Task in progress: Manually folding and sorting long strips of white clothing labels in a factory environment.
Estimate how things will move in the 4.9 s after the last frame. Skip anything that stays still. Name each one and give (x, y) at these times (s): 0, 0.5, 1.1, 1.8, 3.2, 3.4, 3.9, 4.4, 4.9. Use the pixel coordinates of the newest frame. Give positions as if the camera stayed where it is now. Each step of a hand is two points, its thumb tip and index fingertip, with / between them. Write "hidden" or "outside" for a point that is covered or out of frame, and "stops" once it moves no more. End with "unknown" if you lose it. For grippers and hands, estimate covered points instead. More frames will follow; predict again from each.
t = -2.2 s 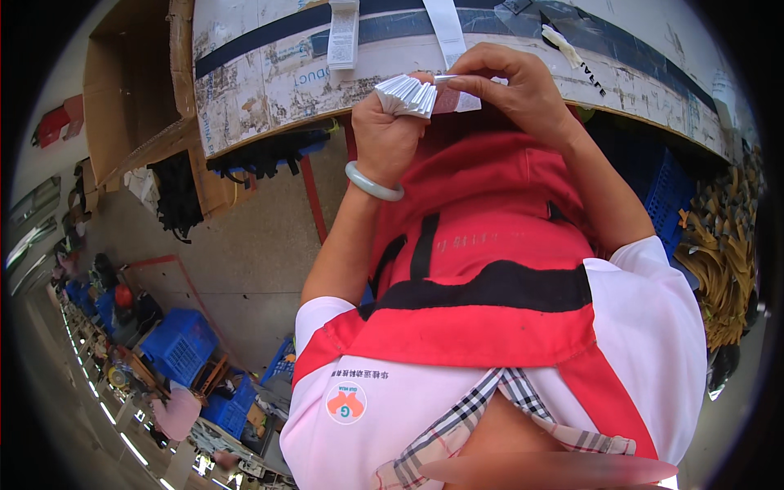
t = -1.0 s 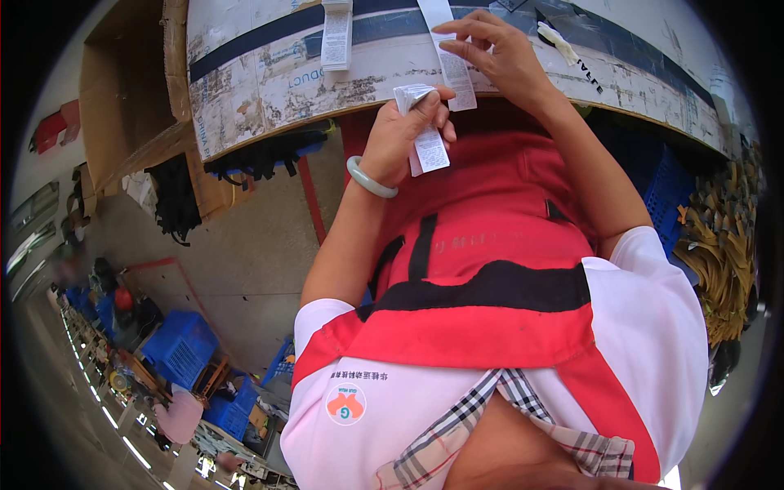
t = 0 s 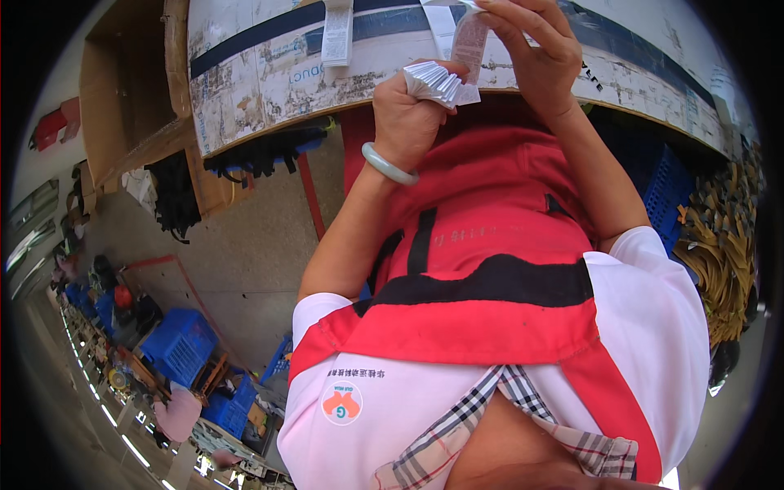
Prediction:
bundle of folded white labels: (431, 83) (413, 84) (406, 89) (421, 119) (406, 89) (408, 103) (411, 90) (407, 82) (403, 91)
white label strip: (469, 37) (457, 63) (446, 85) (434, 135) hidden hidden hidden hidden hidden
white label strip: hidden hidden hidden hidden (450, 106) (435, 132) hidden hidden hidden
left hand: (449, 88)/(459, 73) (425, 80)/(426, 64) (421, 88)/(431, 73) (431, 91)/(453, 100) (431, 92)/(433, 82) (425, 81)/(448, 97) (437, 88)/(445, 88) (434, 82)/(437, 77) (417, 102)/(427, 86)
right hand: (487, 17)/(489, 2) (465, 46)/(456, 37) (455, 81)/(451, 77) (443, 93)/(443, 93) (455, 90)/(455, 88) (445, 98)/(445, 104) (453, 37)/(453, 27) (454, 41)/(453, 30) (554, 34)/(556, 21)

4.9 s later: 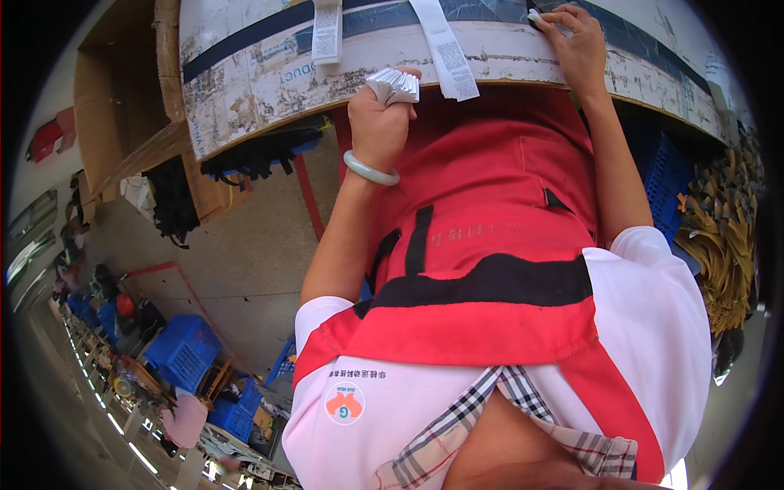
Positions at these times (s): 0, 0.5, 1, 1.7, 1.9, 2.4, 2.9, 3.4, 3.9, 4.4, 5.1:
bundle of folded white labels: (393, 87) (409, 91) (392, 80) (399, 87) (397, 90) (398, 95) (401, 96) (410, 121) (387, 86) (393, 86) (408, 117)
white label strip: (446, 49) (446, 49) (437, 48) (438, 72) (437, 90) (437, 103) (437, 110) (424, 140) hidden hidden hidden
white label strip: hidden hidden hidden hidden hidden hidden hidden hidden (430, 65) (430, 96) (420, 129)
left hand: (408, 97)/(417, 80) (417, 103)/(428, 84) (403, 88)/(412, 67) (412, 88)/(421, 69) (411, 92)/(419, 75) (417, 99)/(422, 80) (422, 101)/(423, 82) (415, 90)/(441, 108) (415, 81)/(404, 63) (417, 86)/(417, 71) (406, 80)/(441, 94)
right hand: (543, 23)/(545, 9) (470, 50)/(461, 43) (440, 35)/(436, 22) (446, 75)/(436, 65) (442, 79)/(437, 71) (447, 86)/(440, 77) (445, 89)/(444, 87) (437, 86)/(433, 82) (440, 52)/(435, 43) (441, 75)/(435, 67) (429, 82)/(427, 78)

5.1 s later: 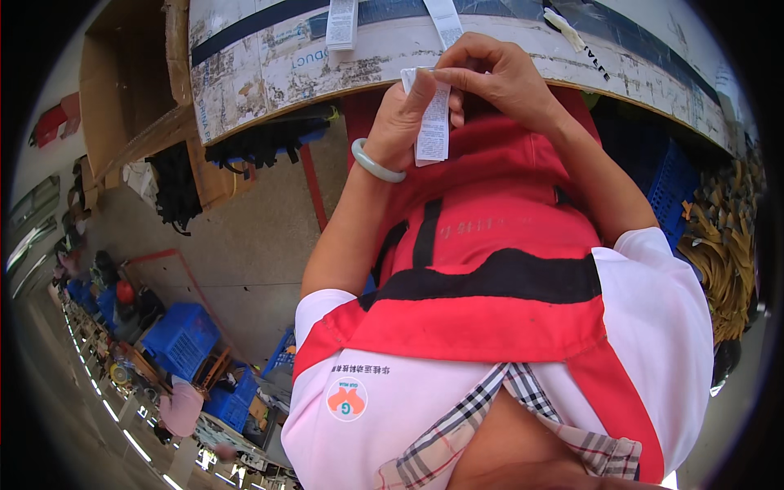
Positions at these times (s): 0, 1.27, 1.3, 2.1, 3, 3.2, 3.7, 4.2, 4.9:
bundle of folded white labels: (421, 108) (406, 78) (407, 78) (417, 92) (425, 94) (417, 82) (407, 66) (405, 72) (411, 79)
white label strip: hidden hidden hidden hidden (447, 32) (451, 31) (444, 81) (444, 85) (443, 113)
left hand: (421, 70)/(456, 86) (421, 84)/(427, 67) (422, 84)/(429, 69) (438, 88)/(448, 73) (452, 95)/(457, 103) (447, 89)/(450, 87) (421, 77)/(426, 58) (422, 77)/(431, 61) (432, 68)/(449, 78)
right hand: (445, 74)/(442, 70) (453, 69)/(449, 67) (453, 70)/(450, 69) (429, 115)/(414, 65) (449, 10)/(448, 1) (451, 21)/(448, 13) (455, 56)/(449, 44) (458, 63)/(451, 55) (453, 81)/(447, 87)

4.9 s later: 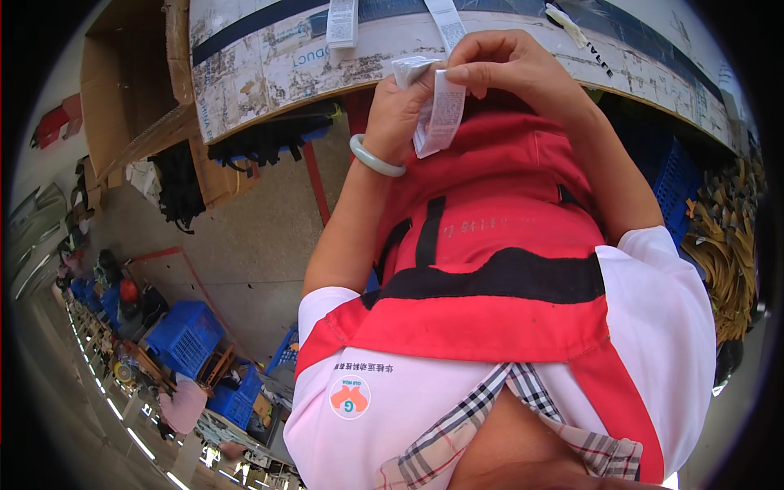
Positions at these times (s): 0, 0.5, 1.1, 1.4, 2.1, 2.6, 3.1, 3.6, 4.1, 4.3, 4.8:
bundle of folded white labels: (414, 76) (421, 86) (405, 70) (404, 71) (409, 75) (419, 97) (404, 65) (403, 72) (401, 74) (405, 75) (422, 97)
white label strip: hidden (456, 31) (444, 86) (444, 77) (460, 102) hidden hidden hidden hidden hidden hidden
white label strip: hidden hidden hidden hidden hidden (455, 36) (438, 75) (443, 75) (441, 75) (446, 86) (435, 126)
left hand: (435, 65)/(452, 75) (443, 72)/(454, 72) (428, 74)/(427, 58) (431, 71)/(430, 56) (439, 81)/(443, 76) (438, 73)/(454, 74) (422, 68)/(416, 46) (426, 71)/(425, 56) (430, 75)/(427, 62) (434, 75)/(431, 66) (454, 89)/(455, 83)
right hand: (456, 78)/(451, 83) (454, 14)/(450, 3) (456, 58)/(448, 47) (458, 61)/(449, 54) (466, 75)/(462, 75) (449, 15)/(447, 3) (448, 49)/(441, 35) (456, 63)/(446, 54) (458, 63)/(446, 54) (454, 69)/(450, 58) (448, 75)/(441, 69)

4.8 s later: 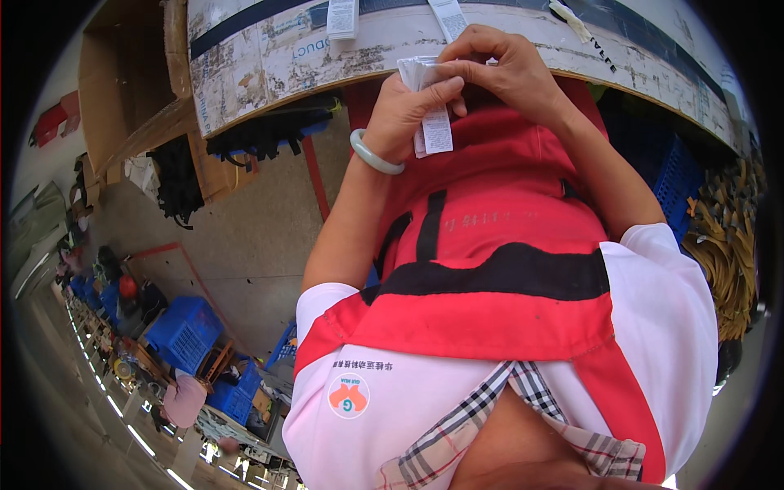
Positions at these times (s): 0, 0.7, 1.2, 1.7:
bundle of folded white labels: (423, 88) (433, 119) (441, 120) (444, 123)
left hand: (455, 81)/(457, 75) (455, 110)/(459, 104) (467, 125)/(466, 124) (470, 135)/(467, 131)
right hand: (449, 66)/(442, 61) (450, 136)/(429, 92) (469, 113)/(465, 100) (477, 122)/(471, 115)

